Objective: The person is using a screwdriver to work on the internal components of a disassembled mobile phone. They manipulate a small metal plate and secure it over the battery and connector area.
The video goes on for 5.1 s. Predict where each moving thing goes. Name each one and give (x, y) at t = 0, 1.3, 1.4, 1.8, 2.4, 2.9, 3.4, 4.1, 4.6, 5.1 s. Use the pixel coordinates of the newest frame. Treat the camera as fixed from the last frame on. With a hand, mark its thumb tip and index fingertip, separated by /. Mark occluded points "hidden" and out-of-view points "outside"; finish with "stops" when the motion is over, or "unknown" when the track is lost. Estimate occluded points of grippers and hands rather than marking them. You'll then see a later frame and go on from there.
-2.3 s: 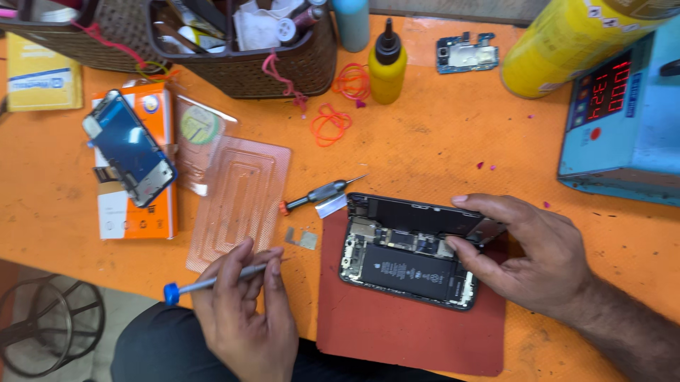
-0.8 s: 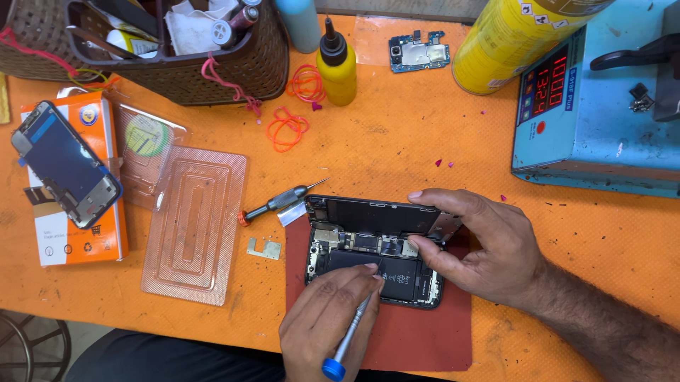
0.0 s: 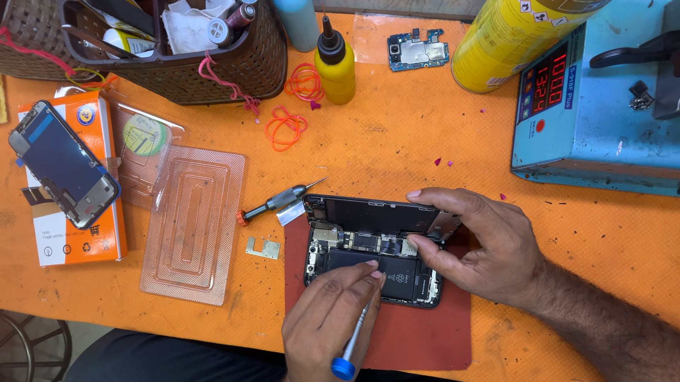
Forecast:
silver screwdriver with blue cap: (358, 327) (374, 329) (372, 329) (350, 329) (271, 248) (292, 256) (295, 255) stops
black display panel of the opened phone: (379, 216) (378, 216) (378, 216) (376, 216) (380, 219) (381, 233) (378, 245) (373, 249) stops
left hand: (380, 286)/(373, 277) (394, 292)/(389, 278) (395, 287)/(387, 279) (381, 297)/(368, 291) (323, 242)/(291, 216) (330, 241)/(301, 246) (314, 245)/(300, 250) (308, 246)/(305, 245) (309, 250)/(306, 247) (312, 252)/(306, 245)
right hand: (414, 247)/(420, 196) (414, 246)/(420, 197) (414, 247)/(419, 196) (412, 247)/(419, 195) (412, 247)/(421, 197) (410, 248)/(416, 216) (437, 288)/(446, 284) (400, 283)/(402, 259) (399, 282)/(402, 271) (409, 280)/(407, 264)

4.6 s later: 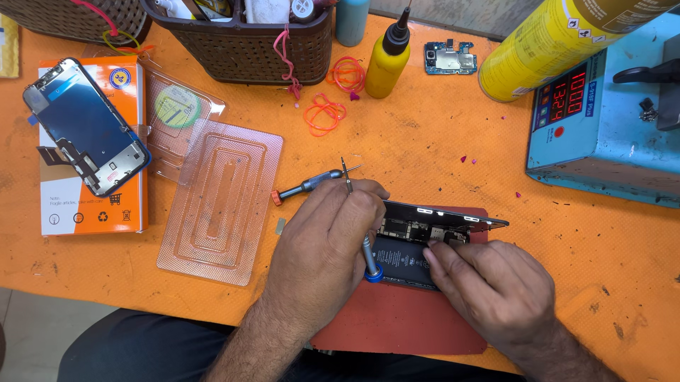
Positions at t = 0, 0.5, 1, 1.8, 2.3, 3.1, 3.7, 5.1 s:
silver screwdriver with blue cap: (360, 223) (360, 225) (360, 245) (324, 299) (266, 279) (336, 227) stops
left hand: (366, 220)/(374, 212) (370, 222)/(375, 210) (378, 249)/(371, 236) (349, 265)/(344, 259) (272, 252)/(265, 256) (367, 224)/(358, 190) (359, 218)/(353, 195) (355, 216)/(352, 188)
right hand: (432, 260)/(439, 248) (447, 255)/(451, 237) (444, 246)/(448, 230) (440, 253)/(447, 230) (440, 249)/(445, 230) (444, 245)/(442, 229) (468, 294)/(453, 256) (433, 263)/(426, 239)

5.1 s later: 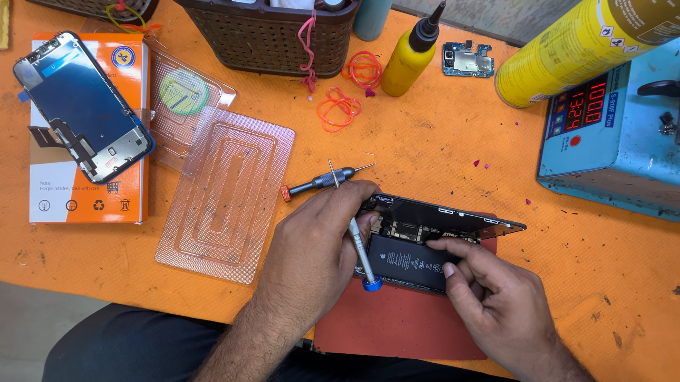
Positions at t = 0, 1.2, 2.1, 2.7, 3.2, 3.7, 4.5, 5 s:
right hand: (444, 269)/(436, 244) (438, 256)/(442, 249) (454, 263)/(428, 235) (455, 258)/(426, 236) (460, 254)/(432, 234) (457, 254)/(428, 230) (453, 249)/(429, 232) (423, 289)/(417, 250)

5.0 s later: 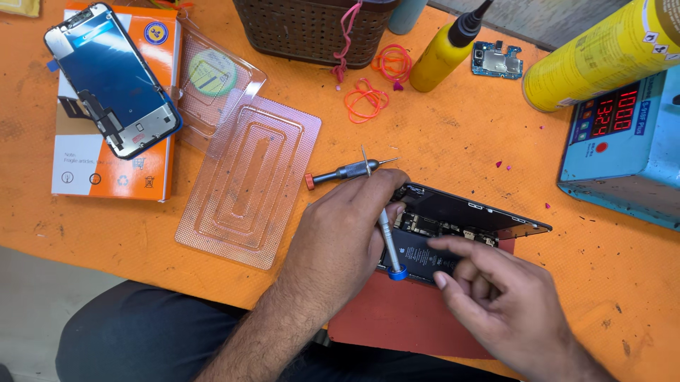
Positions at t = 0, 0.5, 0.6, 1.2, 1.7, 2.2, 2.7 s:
right hand: (441, 284)/(436, 246) (431, 277)/(431, 235) (430, 277)/(429, 232) (422, 252)/(432, 234) (435, 262)/(448, 243) (501, 237)/(515, 201) (504, 231)/(508, 208)

